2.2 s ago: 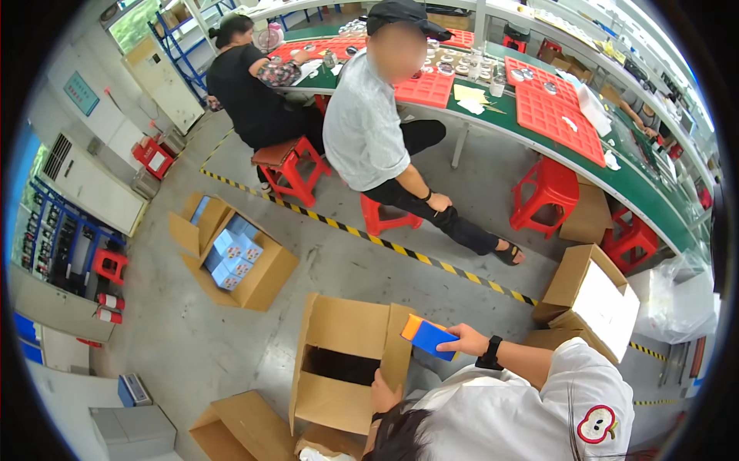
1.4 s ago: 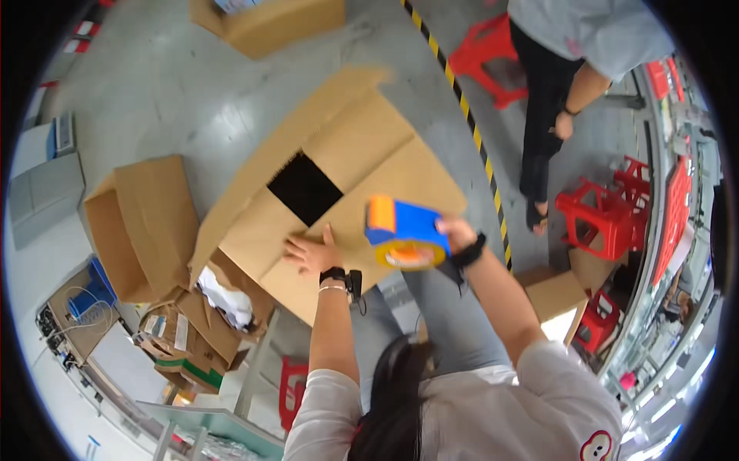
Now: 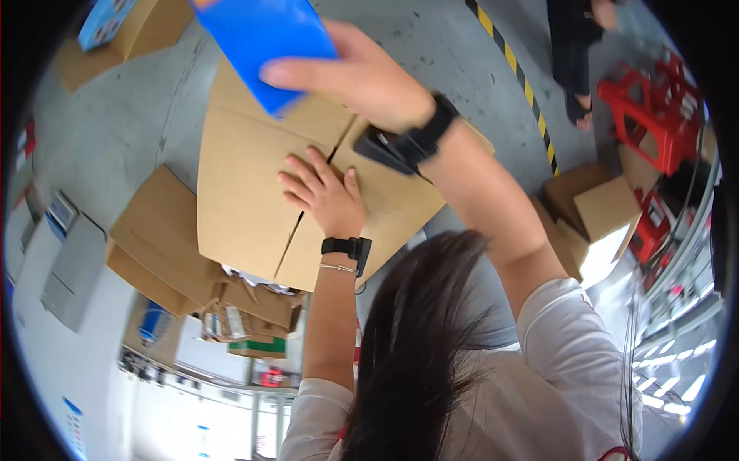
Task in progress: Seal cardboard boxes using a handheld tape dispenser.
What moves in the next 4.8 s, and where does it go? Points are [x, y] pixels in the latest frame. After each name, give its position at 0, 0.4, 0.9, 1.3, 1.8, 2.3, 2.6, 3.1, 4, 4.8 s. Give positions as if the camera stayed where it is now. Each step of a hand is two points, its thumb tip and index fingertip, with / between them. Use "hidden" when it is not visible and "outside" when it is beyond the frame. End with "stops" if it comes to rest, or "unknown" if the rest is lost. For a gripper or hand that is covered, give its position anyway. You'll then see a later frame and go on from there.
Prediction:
blue and orange tape dispenser: [266, 46] [208, 107] [205, 111] [202, 117] [363, 153] [352, 154] [378, 155] [400, 246] [362, 392] [351, 425]
large brown cardboard box: [318, 173] [311, 179] [327, 185] [322, 182] [327, 157] [329, 172] [332, 166] [317, 192] [327, 196] [327, 196]
left hand: [352, 167]/[313, 147] [378, 159]/[334, 141] [356, 169]/[299, 165] [357, 166]/[304, 161] [347, 177]/[300, 164] [339, 194]/[298, 179] [346, 201]/[310, 181] [323, 249]/[295, 223] [323, 442]/[328, 433] [321, 445]/[319, 442]
right hand: [266, 81]/[254, 53] [204, 97]/[195, 82] [222, 104]/[212, 85] [216, 135]/[205, 109] [387, 171]/[382, 159] [373, 178]/[367, 161] [390, 186]/[388, 167] [398, 286]/[410, 263] [379, 410]/[385, 396] [360, 433]/[369, 421]

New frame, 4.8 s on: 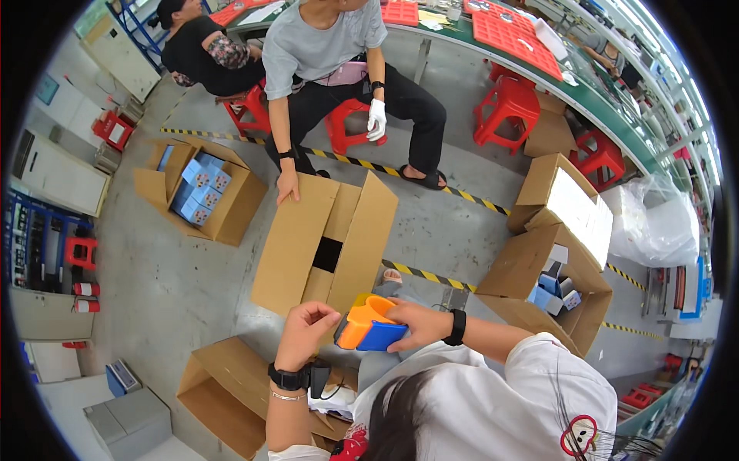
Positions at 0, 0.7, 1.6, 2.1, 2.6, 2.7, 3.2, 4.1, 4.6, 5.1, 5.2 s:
blue and orange tape dispenser: [369, 326] [416, 362] [436, 338] [422, 332] [434, 300] [436, 297] [407, 271] [367, 251] [349, 260] [307, 238] [306, 237]
left hand: [336, 316]/[335, 317] [383, 355]/[382, 357] [398, 343]/[398, 343] [384, 342]/[385, 341] [397, 308]/[398, 308] [398, 305]/[399, 305] [369, 279]/[369, 280] [334, 261]/[336, 264] [317, 263]/[319, 266] [285, 242]/[286, 244] [283, 241]/[285, 242]
right hand: [390, 350]/[391, 332] [434, 385]/[429, 366] [464, 359]/[455, 342] [455, 351]/[445, 333] [466, 317]/[453, 302] [466, 310]/[453, 297] [437, 283]/[429, 272] [393, 255]/[386, 245] [366, 265]/[363, 257] [316, 241]/[317, 239] [314, 240]/[315, 239]

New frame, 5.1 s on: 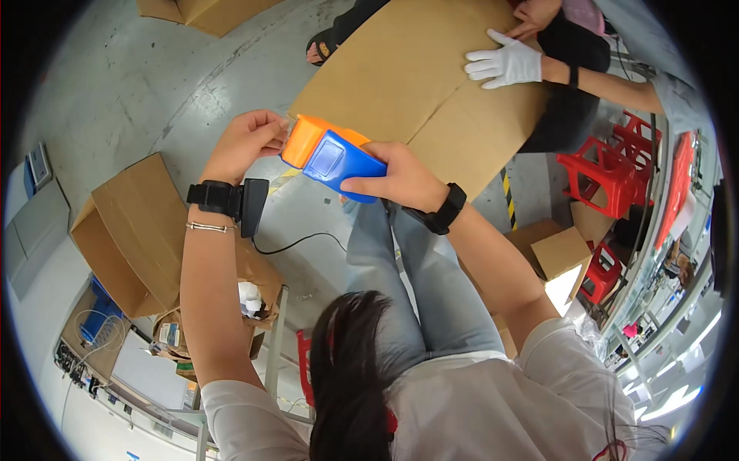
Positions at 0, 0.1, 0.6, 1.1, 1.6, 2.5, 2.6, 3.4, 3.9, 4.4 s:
blue and orange tape dispenser: [333, 159] [332, 151] [372, 177] [398, 159] [461, 130] [541, 137] [518, 167] [350, 259] [321, 260] [262, 223]
left hand: [285, 127]/[286, 130] [284, 120]/[284, 123] [236, 95]/[236, 98] [277, 74]/[275, 77] [315, 36]/[312, 40] [372, 166]/[370, 166] [344, 149]/[341, 150] [362, 69]/[359, 63] [358, 76]/[356, 70] [353, 59]/[353, 55]
right hand: [347, 187]/[347, 168] [344, 177]/[343, 161] [381, 199]/[386, 187] [406, 180]/[410, 172] [477, 151]/[481, 148] [558, 158]/[555, 136] [535, 184]/[534, 165] [352, 283]/[346, 272] [316, 283]/[317, 272] [247, 242]/[253, 237]

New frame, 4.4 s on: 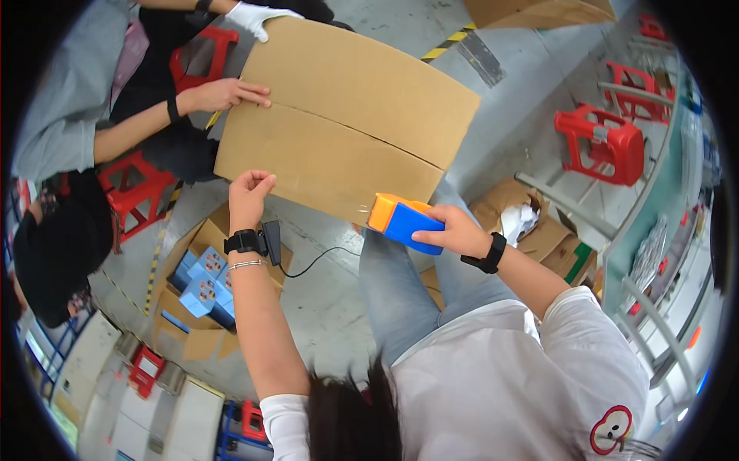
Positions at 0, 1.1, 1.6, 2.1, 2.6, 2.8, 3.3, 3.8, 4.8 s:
blue and orange tape dispenser: [404, 222] [361, 168] [403, 197] [449, 191] [439, 187] [441, 184] [426, 171] [424, 174] [307, 138]
left hand: [271, 174]/[268, 174] [238, 143]/[236, 144] [283, 232]/[284, 234] [355, 218]/[355, 218] [357, 208]/[357, 209] [357, 213]/[358, 214] [358, 220]/[360, 221] [357, 228]/[357, 230] [223, 117]/[221, 119]
right hand: [415, 237]/[419, 229] [364, 182]/[377, 178] [416, 208]/[420, 197] [463, 203]/[464, 187] [451, 198]/[455, 180] [453, 192]/[456, 175] [437, 176]/[441, 161] [437, 171]/[432, 162] [317, 151]/[325, 151]

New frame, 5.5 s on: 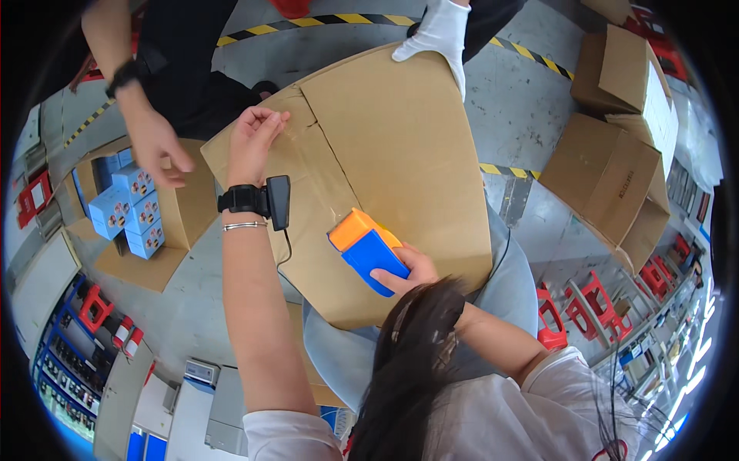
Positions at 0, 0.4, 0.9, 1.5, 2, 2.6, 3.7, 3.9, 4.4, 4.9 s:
blue and orange tape dispenser: [368, 250] [373, 249] [341, 198] [332, 186] [328, 179] [330, 177] [336, 187] [355, 183] [398, 244] [399, 250]
large brown cardboard box: [358, 184] [358, 184] [358, 184] [358, 184] [358, 184] [358, 184] [350, 186] [354, 184] [365, 180] [373, 190]
left hand: [276, 115]/[275, 117] [264, 110]/[260, 111] [274, 53]/[269, 51] [284, 58]/[279, 56] [288, 81]/[290, 80] [284, 92]/[287, 91] [386, 256]/[359, 241] unknown
right hand: [374, 279]/[377, 264] [379, 272]/[381, 261] [344, 217]/[343, 210] [328, 210]/[342, 214] [341, 211]/[336, 212] [350, 199]/[337, 190] [342, 195]/[345, 201] [358, 191]/[360, 195] [400, 253]/[401, 251] [398, 256]/[397, 255]

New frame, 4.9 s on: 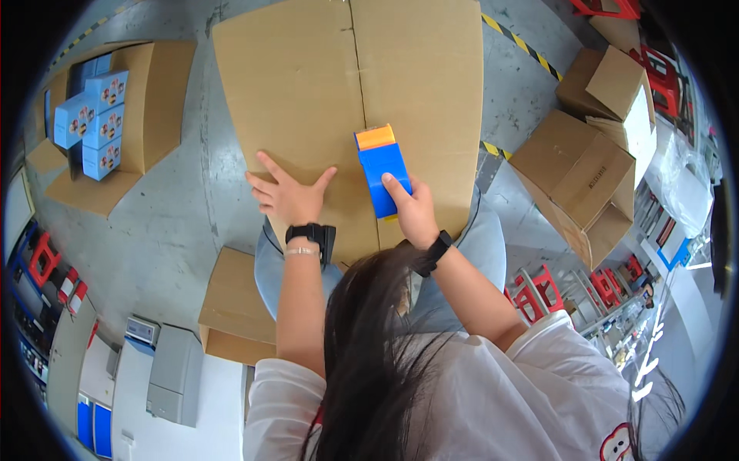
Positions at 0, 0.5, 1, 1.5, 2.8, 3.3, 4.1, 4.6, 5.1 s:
blue and orange tape dispenser: [383, 171] [396, 223] [383, 232] [382, 232] [386, 252] [398, 284] [404, 287] [414, 288] [417, 319]
large brown cardboard box: [356, 121] [363, 121] [371, 121] [375, 115] [373, 121] [372, 125] [394, 132] [396, 147] [394, 136]
right hand: [383, 174]/[379, 178] [399, 237]/[394, 236] [388, 254]/[382, 251] [385, 239]/[379, 244] [388, 266]/[384, 270] [403, 279]/[393, 274] [406, 298]/[403, 295] [414, 303]/[412, 302] [422, 331]/[417, 327]

